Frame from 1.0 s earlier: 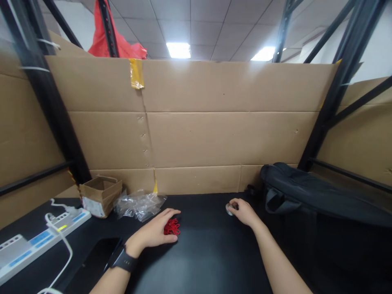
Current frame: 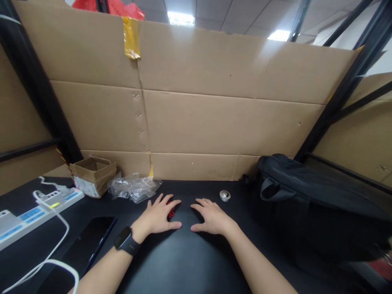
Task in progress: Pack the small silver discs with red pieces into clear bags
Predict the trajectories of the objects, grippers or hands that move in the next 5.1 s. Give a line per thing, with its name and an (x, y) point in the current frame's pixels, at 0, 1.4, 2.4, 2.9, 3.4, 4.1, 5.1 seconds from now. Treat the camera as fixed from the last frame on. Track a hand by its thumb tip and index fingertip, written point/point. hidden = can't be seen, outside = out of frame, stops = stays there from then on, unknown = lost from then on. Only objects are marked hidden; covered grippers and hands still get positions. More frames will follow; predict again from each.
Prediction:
small silver disc: hidden (223, 195) (189, 198) (185, 200) (186, 202) (186, 206) (195, 215)
small red plastic piece: hidden hidden (184, 200) (183, 202) (184, 203) (184, 205) (195, 210)
left hand: (180, 226)/(181, 201) (170, 215)/(170, 215) (183, 202)/(183, 199) (182, 202)/(185, 202) (183, 203)/(186, 204) (186, 205)/(186, 210) (193, 216)/(197, 210)
right hand: (192, 233)/(191, 206) (225, 198)/(221, 192) (190, 207)/(191, 191) (186, 209)/(189, 195) (185, 207)/(189, 203) (191, 208)/(185, 207) (200, 208)/(199, 209)

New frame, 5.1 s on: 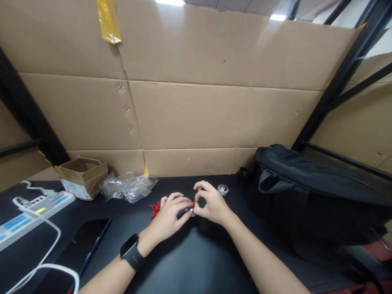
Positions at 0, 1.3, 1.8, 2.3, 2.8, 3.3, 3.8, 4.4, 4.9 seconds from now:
small silver disc: (192, 212) (175, 182) stops
small silver disc: hidden (223, 189) (222, 190) (216, 184) (211, 187) (192, 190) (188, 193) (186, 196) (185, 196)
small red plastic piece: (193, 207) hidden (172, 179) stops
left hand: (191, 213)/(194, 207) (172, 185)/(177, 183) (165, 202)/(167, 199) (162, 198)/(164, 199) (166, 199)/(165, 201) (177, 192)/(181, 189) (187, 195)/(186, 194) (187, 197)/(189, 194) (184, 197)/(187, 196)
right hand: (198, 204)/(197, 205) (224, 193)/(221, 187) (226, 194)/(222, 188) (219, 190)/(215, 182) (215, 193)/(210, 185) (194, 199)/(193, 185) (188, 202)/(189, 185) (186, 206)/(187, 189) (186, 205)/(186, 189)

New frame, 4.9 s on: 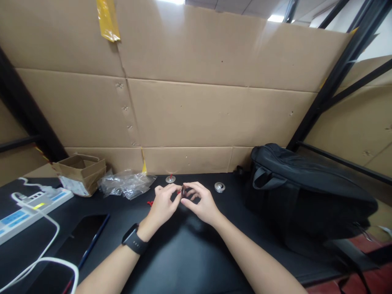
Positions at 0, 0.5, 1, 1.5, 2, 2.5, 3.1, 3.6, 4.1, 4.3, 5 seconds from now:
small silver disc: (183, 192) (185, 193) (185, 193) (187, 193) (186, 193) (186, 193) (186, 193) (189, 193) (189, 205) (191, 204) (199, 194)
small red plastic piece: (179, 191) (183, 192) (183, 191) (184, 193) (184, 192) (185, 191) (184, 192) (187, 194) (189, 197) (190, 198) hidden
left hand: (181, 193)/(184, 192) (183, 192)/(184, 193) (183, 193)/(185, 195) (183, 194)/(186, 196) (187, 193)/(187, 193) (186, 191)/(187, 192) (183, 192)/(186, 195) (187, 196)/(190, 189) (188, 203)/(190, 201) (189, 202)/(191, 201) (136, 181)/(141, 178)
right hand: (183, 201)/(183, 186) (184, 196)/(187, 192) (187, 193)/(186, 192) (188, 193)/(187, 196) (188, 192)/(188, 193) (188, 192)/(187, 192) (186, 192)/(186, 195) (190, 197)/(190, 199) (191, 198)/(190, 200) (195, 195)/(194, 197) (205, 190)/(205, 192)

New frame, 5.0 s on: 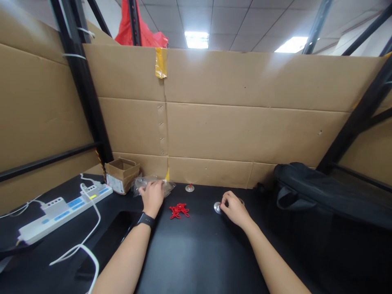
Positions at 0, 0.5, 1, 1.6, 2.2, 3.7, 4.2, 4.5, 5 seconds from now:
small silver disc: (190, 188) (190, 188) (192, 188) (189, 189) (204, 200) (204, 203) (206, 202) (218, 197) (224, 210)
small silver disc: (217, 207) (220, 206) (221, 206) (223, 207) (210, 203) (207, 201) (208, 201) (219, 197) (228, 209)
small red plastic piece: (190, 185) (190, 185) hidden hidden (203, 199) (202, 201) (204, 202) (213, 198) hidden
small red plastic piece: hidden hidden (225, 203) hidden hidden (210, 199) (211, 201) (222, 194) (225, 204)
small clear plastic bag: (165, 187) (179, 178) (210, 223) (210, 223) (210, 223) (210, 223) (210, 223) (212, 222) (214, 215)
left hand: (161, 186)/(165, 184) (176, 184)/(180, 184) (188, 193)/(197, 188) (189, 185)/(189, 191) (200, 198)/(201, 199) (202, 199)/(204, 202) (203, 200)/(205, 202) (208, 217)/(209, 208) (206, 220)/(216, 222)
right hand: (223, 203)/(224, 205) (226, 203)/(227, 205) (225, 207)/(222, 201) (227, 205)/(225, 208) (216, 200)/(214, 202) (209, 202)/(206, 193) (207, 209)/(207, 193) (218, 204)/(216, 190) (230, 217)/(222, 204)

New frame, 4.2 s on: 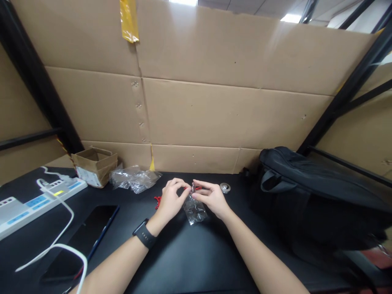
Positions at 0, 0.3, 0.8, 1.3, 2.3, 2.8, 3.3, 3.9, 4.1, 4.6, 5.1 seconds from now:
small silver disc: (192, 189) (205, 183) (212, 195) (209, 198) (197, 205) hidden hidden (196, 195) (195, 193) (197, 198) (198, 202)
small silver disc: (194, 189) (206, 183) (215, 194) (211, 197) (199, 204) hidden hidden (199, 195) (197, 193) (199, 198) (200, 202)
small red plastic piece: (190, 189) (201, 185) hidden hidden hidden hidden hidden hidden hidden hidden hidden
small red plastic piece: (197, 189) (209, 181) (212, 190) (206, 194) (197, 201) hidden hidden hidden hidden hidden hidden
small clear plastic bag: (195, 211) (198, 209) (200, 202) (199, 204) (195, 206) (189, 196) (195, 196) (197, 195) (196, 193) (197, 198) (199, 202)
left hand: (190, 188)/(191, 190) (195, 204)/(196, 195) (193, 207)/(202, 208) (194, 212)/(202, 207) (192, 211)/(202, 201) (195, 213)/(205, 194) (190, 211)/(193, 213) (189, 197)/(189, 200) (191, 194)/(190, 196) (189, 198)/(192, 191) (193, 206)/(196, 200)
right hand: (193, 197)/(193, 181) (204, 191)/(203, 177) (216, 202)/(209, 190) (210, 205)/(206, 200) (199, 209)/(200, 201) (197, 205)/(202, 195) (194, 204)/(195, 192) (200, 202)/(197, 194) (199, 195)/(199, 196) (202, 195)/(205, 202) (205, 210)/(196, 201)

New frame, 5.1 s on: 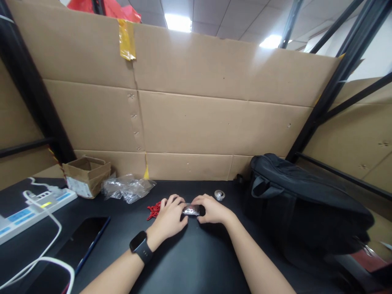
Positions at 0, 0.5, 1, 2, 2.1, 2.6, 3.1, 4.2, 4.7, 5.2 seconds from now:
small silver disc: (192, 210) (189, 204) (188, 198) (163, 182) (163, 182) (163, 182) (163, 182) (163, 182) (163, 182) hidden
small silver disc: (194, 210) (191, 204) (190, 198) (165, 182) (165, 182) (165, 182) (165, 182) (165, 182) (165, 182) hidden
small silver disc: hidden hidden hidden (218, 195) (218, 194) (216, 189) (210, 189) (188, 195) stops
small clear plastic bag: (192, 210) (190, 204) (188, 199) (161, 183) stops
left hand: (187, 214)/(190, 208) (182, 204)/(185, 199) (192, 215)/(196, 200) (165, 200)/(165, 202) (165, 200)/(164, 203) (164, 198)/(164, 202) (164, 198)/(164, 202) (187, 196)/(188, 195) (186, 196)/(187, 195) (184, 194)/(185, 195)
right hand: (199, 218)/(190, 208) (195, 202)/(193, 203) (201, 196)/(201, 193) (220, 197)/(216, 192) (220, 197)/(216, 191) (218, 194)/(215, 187) (212, 195)/(208, 187) (187, 203)/(190, 189) stops

